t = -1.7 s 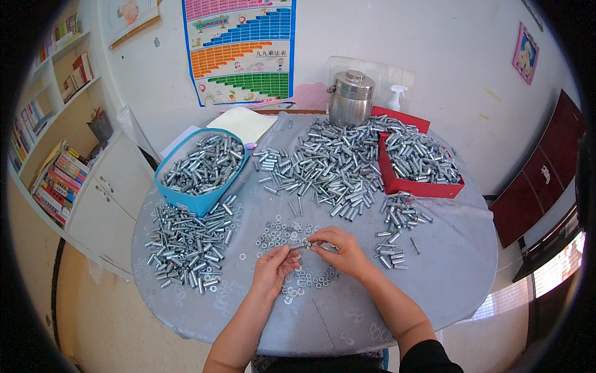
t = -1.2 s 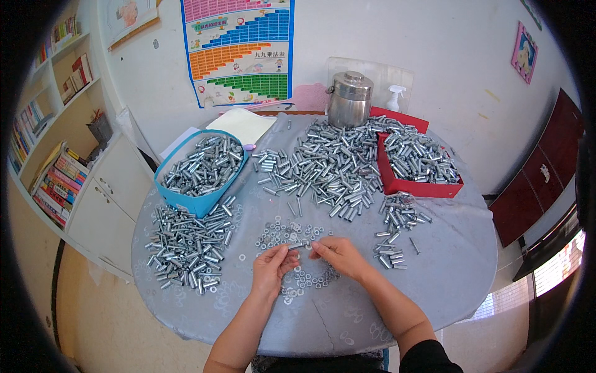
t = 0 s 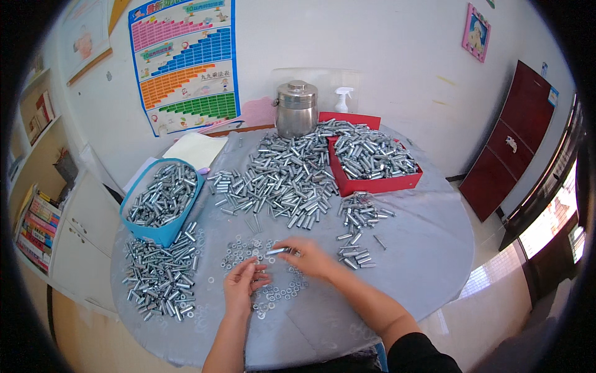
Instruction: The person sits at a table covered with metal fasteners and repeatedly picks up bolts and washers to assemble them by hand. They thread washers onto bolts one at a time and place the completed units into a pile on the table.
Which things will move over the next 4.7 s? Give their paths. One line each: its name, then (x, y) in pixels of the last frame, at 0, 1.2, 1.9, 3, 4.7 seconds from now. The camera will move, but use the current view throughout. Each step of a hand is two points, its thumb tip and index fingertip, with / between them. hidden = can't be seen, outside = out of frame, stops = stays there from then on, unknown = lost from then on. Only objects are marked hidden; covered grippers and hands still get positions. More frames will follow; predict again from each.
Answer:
silver expansion bolt: hidden hidden (349, 246) (295, 245) (286, 268)
silver metal sleeve: hidden hidden hidden (259, 254) (278, 273)
left hand: (250, 266)/(255, 260) (262, 272)/(264, 267) (346, 259)/(347, 254) (257, 260)/(254, 255) (289, 279)/(283, 266)
right hand: (282, 255)/(277, 247) (353, 248)/(352, 242) (350, 249)/(352, 243) (299, 249)/(302, 243) (293, 268)/(290, 261)

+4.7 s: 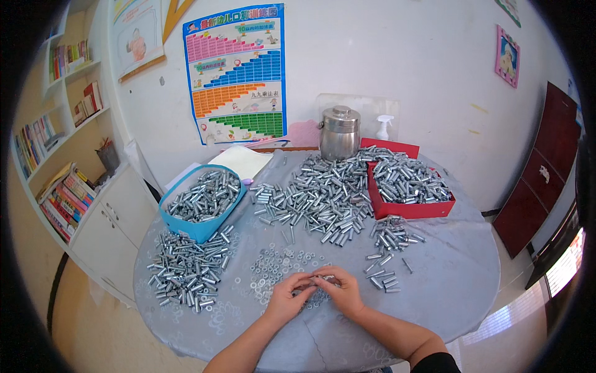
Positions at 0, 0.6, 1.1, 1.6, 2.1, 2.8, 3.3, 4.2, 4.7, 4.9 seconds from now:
silver expansion bolt: (314, 279) (299, 276) (294, 271) (303, 272) (304, 272) (308, 275) (310, 277) (307, 274) (312, 279) (313, 280)
small flat washer: hidden hidden hidden hidden (327, 274) (323, 268) (316, 276) (312, 273) hidden hidden
left hand: (314, 289)/(311, 276) (300, 279)/(294, 267) (286, 267)/(283, 268) (292, 270)/(292, 270) (294, 271)/(293, 271) (297, 274)/(298, 275) (298, 275)/(300, 277) (295, 272)/(295, 275) (300, 276)/(302, 279) (301, 277)/(303, 280)
right hand: (321, 279)/(318, 273) (324, 275)/(322, 264) (340, 278)/(337, 273) (335, 280)/(336, 274) (330, 277)/(333, 273) (329, 271)/(329, 267) (322, 276)/(319, 269) (339, 272)/(340, 268) (327, 277)/(323, 274) (326, 275)/(322, 274)

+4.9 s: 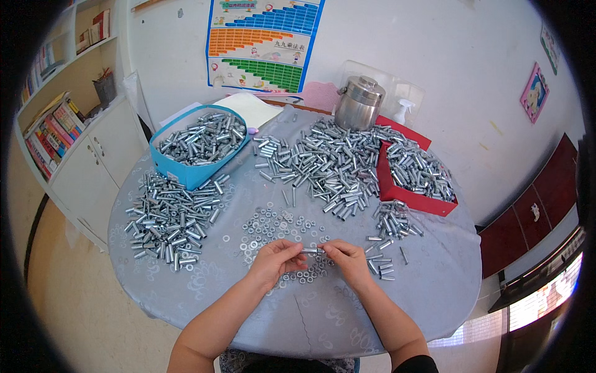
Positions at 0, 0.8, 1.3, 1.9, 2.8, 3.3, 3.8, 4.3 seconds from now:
silver expansion bolt: (310, 251) (304, 242) (309, 249) (307, 242) (313, 250) (385, 208) hidden hidden
left hand: (299, 246)/(299, 249) (290, 239)/(292, 243) (296, 244)/(297, 248) (293, 241)/(294, 244) (301, 247)/(301, 246) (292, 239)/(297, 237) stops
right hand: (326, 249)/(320, 246) (327, 248)/(331, 239) (323, 255)/(325, 245) (329, 250)/(324, 250) (322, 253)/(318, 241) (383, 211)/(385, 205) (390, 220)/(387, 213) (374, 249)/(374, 245)

